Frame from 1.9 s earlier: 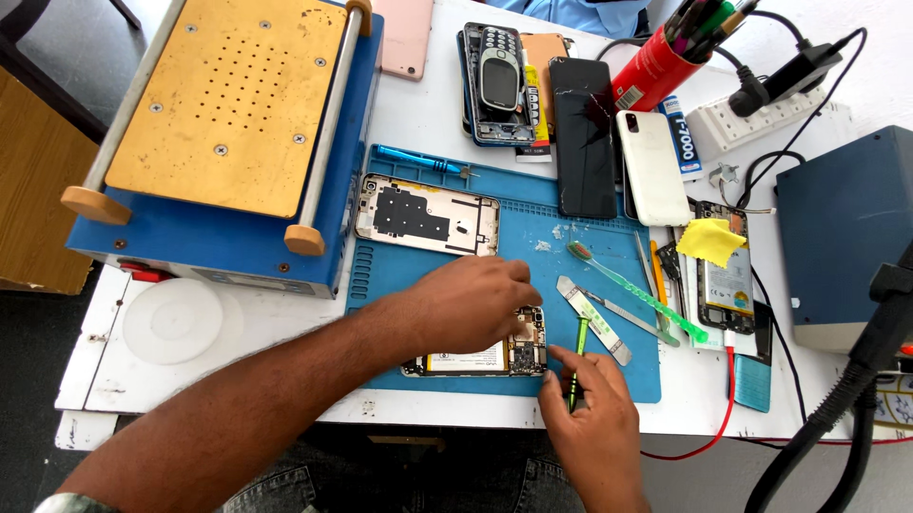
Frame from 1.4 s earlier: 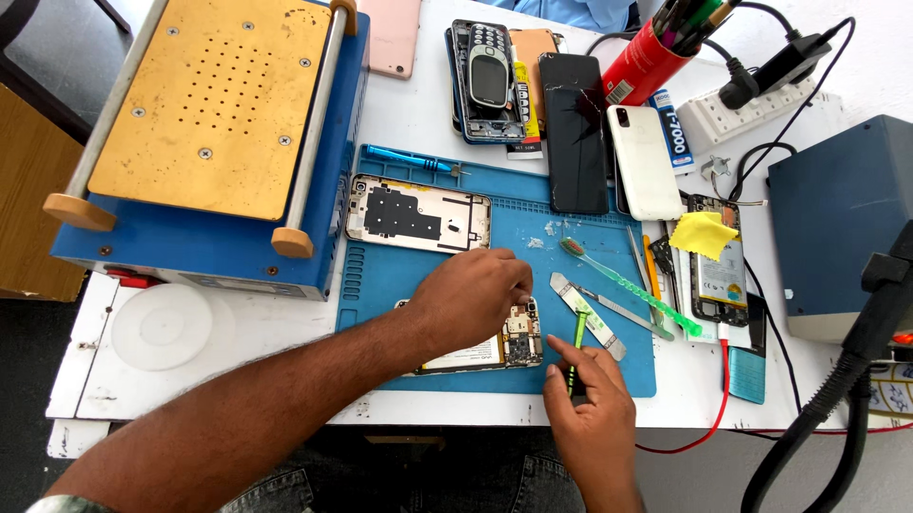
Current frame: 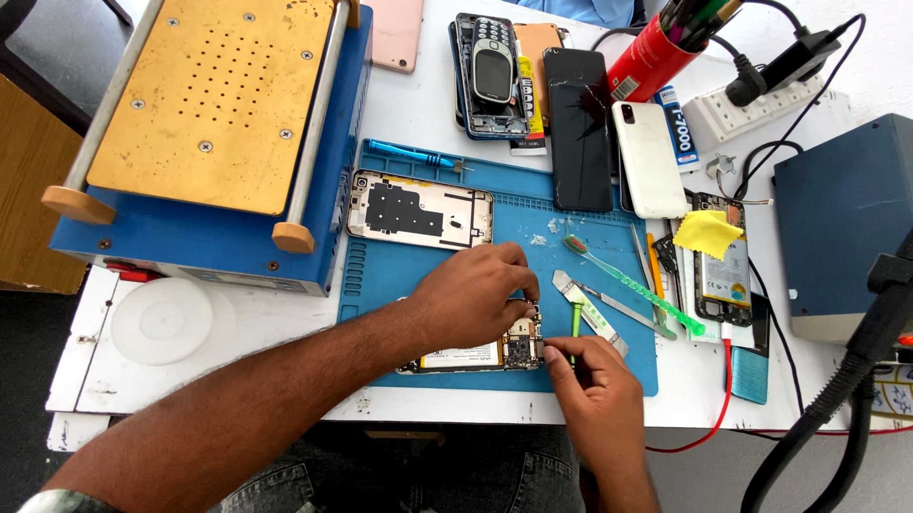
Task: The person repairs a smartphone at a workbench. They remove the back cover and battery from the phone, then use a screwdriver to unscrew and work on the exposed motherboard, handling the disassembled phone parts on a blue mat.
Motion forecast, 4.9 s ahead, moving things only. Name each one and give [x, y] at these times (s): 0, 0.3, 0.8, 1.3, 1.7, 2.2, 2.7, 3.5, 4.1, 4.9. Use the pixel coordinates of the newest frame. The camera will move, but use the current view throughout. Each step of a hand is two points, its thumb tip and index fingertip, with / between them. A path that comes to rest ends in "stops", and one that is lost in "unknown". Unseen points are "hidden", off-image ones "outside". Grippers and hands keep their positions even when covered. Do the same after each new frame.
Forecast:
green and black screwdriver: [575, 336] [566, 336] [568, 339] [563, 347] [555, 348] [559, 342] [577, 343] [514, 194] [581, 331] [572, 350]
small black camera module: hidden hidden hidden hidden hidden hidden hidden [488, 218] [463, 212] [463, 212]
left hand: [532, 315]/[526, 305] [529, 319]/[528, 306] [523, 315]/[527, 303] [527, 316]/[525, 305] [523, 316]/[522, 305] [527, 314]/[523, 304] [528, 313]/[527, 304] [521, 310]/[521, 306] [504, 305]/[530, 300] [502, 336]/[531, 303]
right hand: [551, 351]/[552, 345] [542, 350]/[544, 355] [545, 349]/[547, 352] [530, 366]/[540, 348] [526, 362]/[538, 360] [531, 370]/[545, 378] [552, 355]/[555, 354] [494, 213]/[496, 204] [560, 344]/[558, 335] [543, 370]/[551, 356]

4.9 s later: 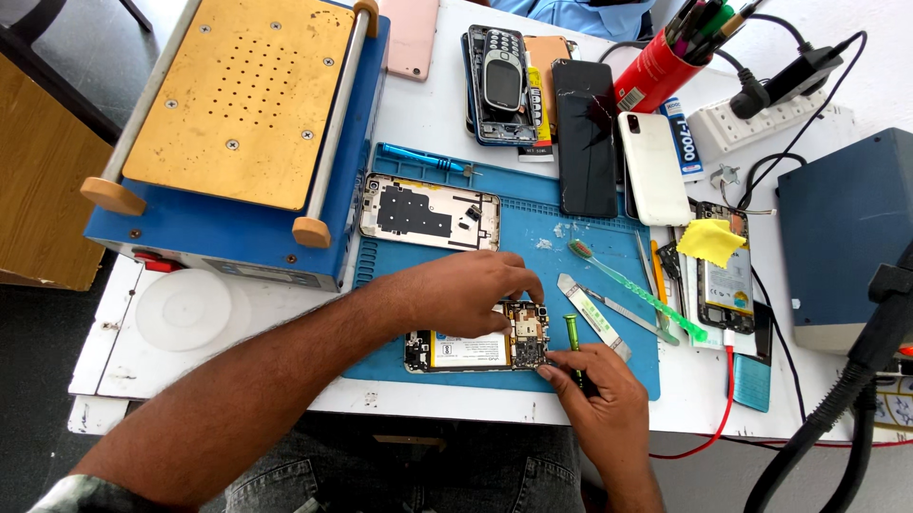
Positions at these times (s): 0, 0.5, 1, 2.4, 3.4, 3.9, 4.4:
green and black screwdriver: [576, 351] [552, 333] [579, 357] [579, 359] [585, 349] [583, 360] [582, 359]
left hand: [508, 334]/[537, 303] [501, 309]/[537, 296] [499, 336]/[516, 318] [512, 345]/[507, 346] [497, 359]/[527, 301] [503, 365]/[521, 325] [518, 366]/[541, 341]
right hand: [547, 370]/[555, 357] [533, 362]/[531, 340] [549, 366]/[557, 360] [549, 369]/[557, 359] [559, 370]/[563, 359] [557, 381]/[562, 372] [555, 380]/[563, 369]

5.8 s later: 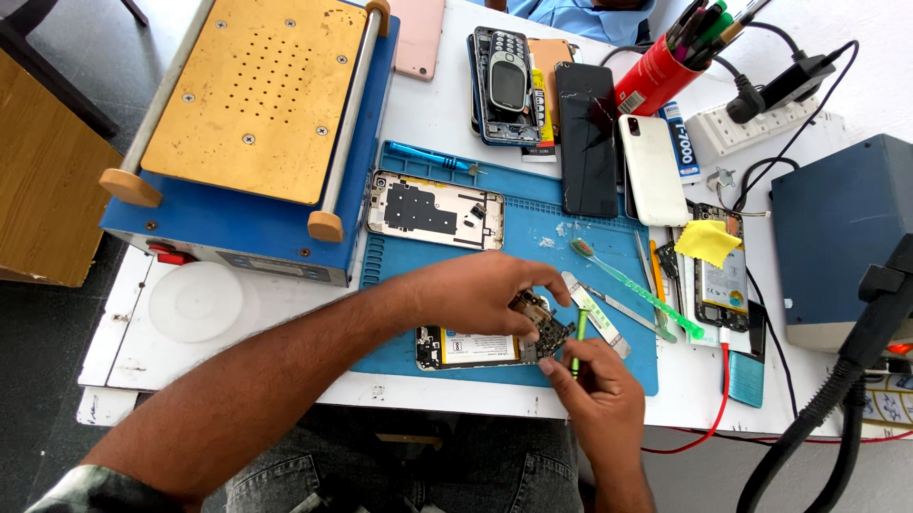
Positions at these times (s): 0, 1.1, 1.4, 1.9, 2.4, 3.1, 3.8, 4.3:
green and black screwdriver: [578, 342] [600, 338] [594, 332] [583, 323] [578, 312] [541, 308] [509, 310] hidden
phone motherboard: [542, 323] [544, 321] [541, 304] [539, 254] [532, 243] [529, 233] [477, 132] [503, 158]
left hand: [534, 343]/[563, 304] [541, 341]/[560, 314] [542, 325]/[557, 299] [545, 271]/[553, 245] [541, 259]/[547, 233] [538, 246]/[545, 221] [491, 149]/[480, 102] [500, 162]/[511, 132]
right hand: [546, 363]/[556, 346] [570, 347]/[576, 333] [563, 338]/[567, 326] [550, 334]/[558, 313] [545, 330]/[551, 317] [547, 341]/[537, 327] [556, 335]/[544, 323] [476, 241]/[481, 220]

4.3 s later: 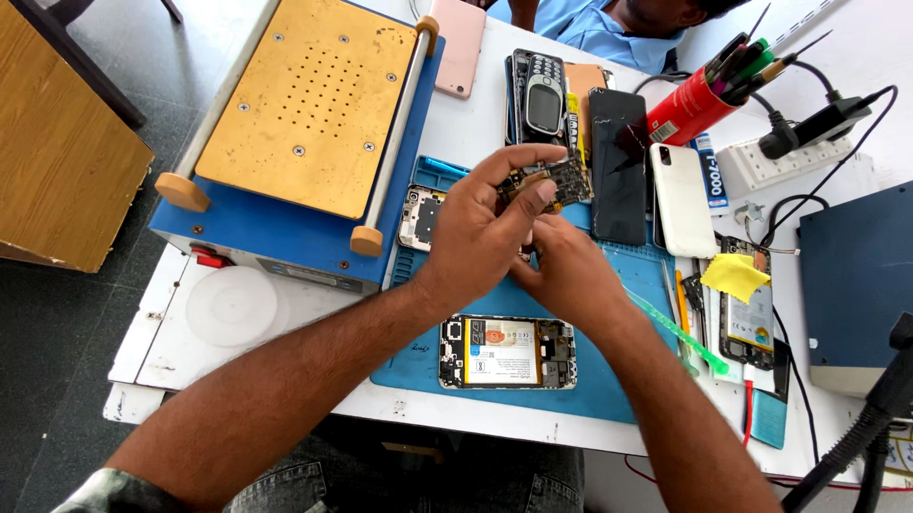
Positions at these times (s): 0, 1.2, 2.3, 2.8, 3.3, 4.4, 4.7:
phone motherboard: [549, 185] [593, 248] [570, 254] [576, 250] [575, 250] [577, 236] [568, 244]
left hand: [546, 189]/[558, 160] [565, 233]/[586, 208] [563, 231]/[587, 218] [573, 263]/[593, 216] [569, 266]/[591, 212] [567, 243]/[582, 221] [566, 235]/[560, 236]
right hand: [507, 262]/[514, 242] [611, 242]/[599, 238] [597, 242]/[601, 223] [595, 245]/[602, 230] [591, 243]/[599, 240] [593, 240]/[597, 232] [582, 247]/[585, 240]

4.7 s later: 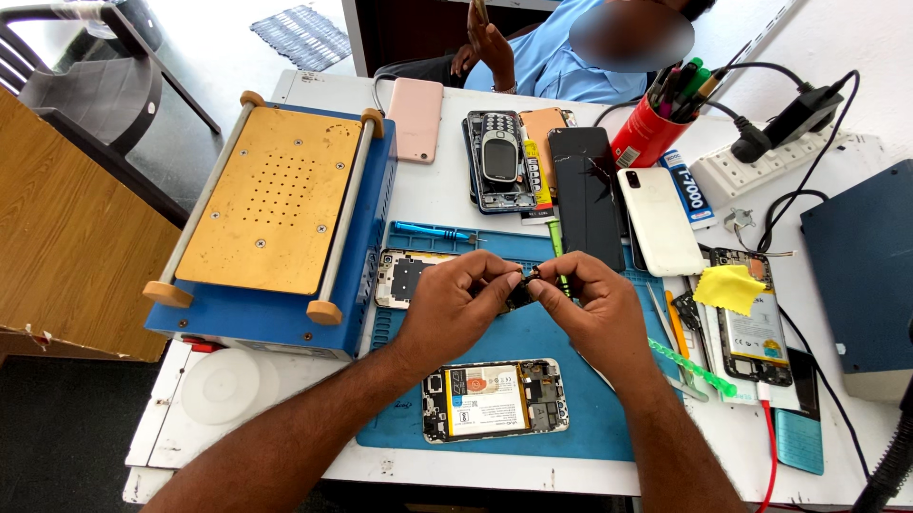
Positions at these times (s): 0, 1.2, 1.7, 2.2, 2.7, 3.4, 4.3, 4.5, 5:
green and black screwdriver: [559, 254] [565, 261] [602, 249] [577, 310] [522, 333] [531, 349] stops
phone motherboard: [521, 286] [526, 285] [532, 297] [522, 281] [533, 281] [530, 281] [522, 275] [524, 279] [508, 269]
left hand: [515, 279]/[513, 280] [504, 268]/[525, 262] [504, 276]/[538, 270] [487, 261]/[519, 242] [501, 268]/[529, 240] [500, 262]/[528, 244] [490, 277]/[520, 222] [498, 266]/[523, 235] [492, 266]/[500, 226]
right hand: [534, 288]/[538, 281] [551, 285]/[560, 301] [590, 266]/[575, 265] [562, 325]/[550, 319] [551, 326]/[544, 314] [567, 280]/[561, 271] [556, 299]/[554, 275] [561, 289]/[557, 270] [559, 286]/[561, 254]

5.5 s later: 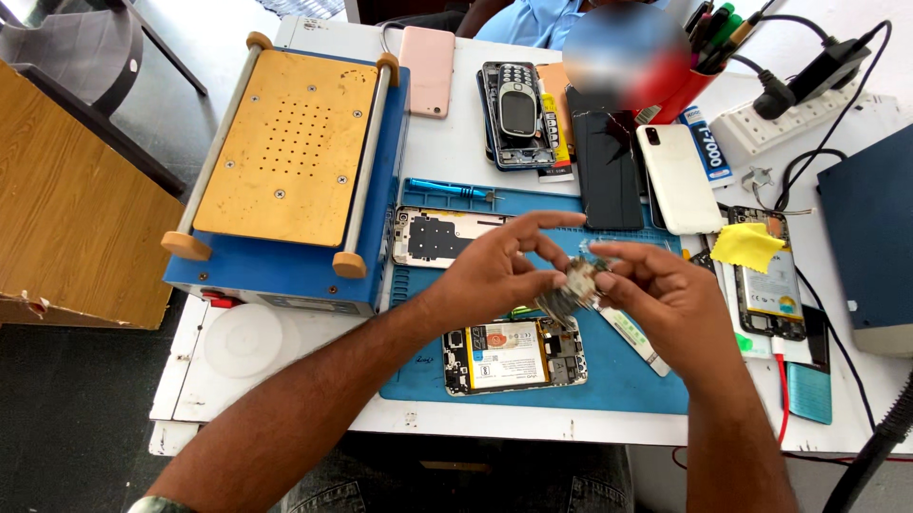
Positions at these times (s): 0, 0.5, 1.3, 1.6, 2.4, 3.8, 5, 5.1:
green and black screwdriver: [558, 301] [558, 301] [719, 281] [704, 286] stops
phone motherboard: [572, 288] [613, 360] stops
green toothbrush: [742, 342] [742, 342] [742, 342] [663, 311] [671, 299] [658, 283] [696, 305] [700, 312]
left hand: [563, 284]/[579, 221] [535, 322]/[546, 292] [565, 354]/[582, 277] [565, 350]/[565, 285] [540, 291]/[556, 268] [555, 282]/[558, 266] [555, 289]/[557, 279] [548, 283]/[555, 279]
right hand: [605, 281]/[595, 252] [634, 338]/[619, 321] [729, 307]/[739, 280] [709, 341]/[729, 305] [685, 333]/[685, 308] [689, 320]/[681, 299] [728, 343]/[723, 322] [732, 355]/[728, 335]

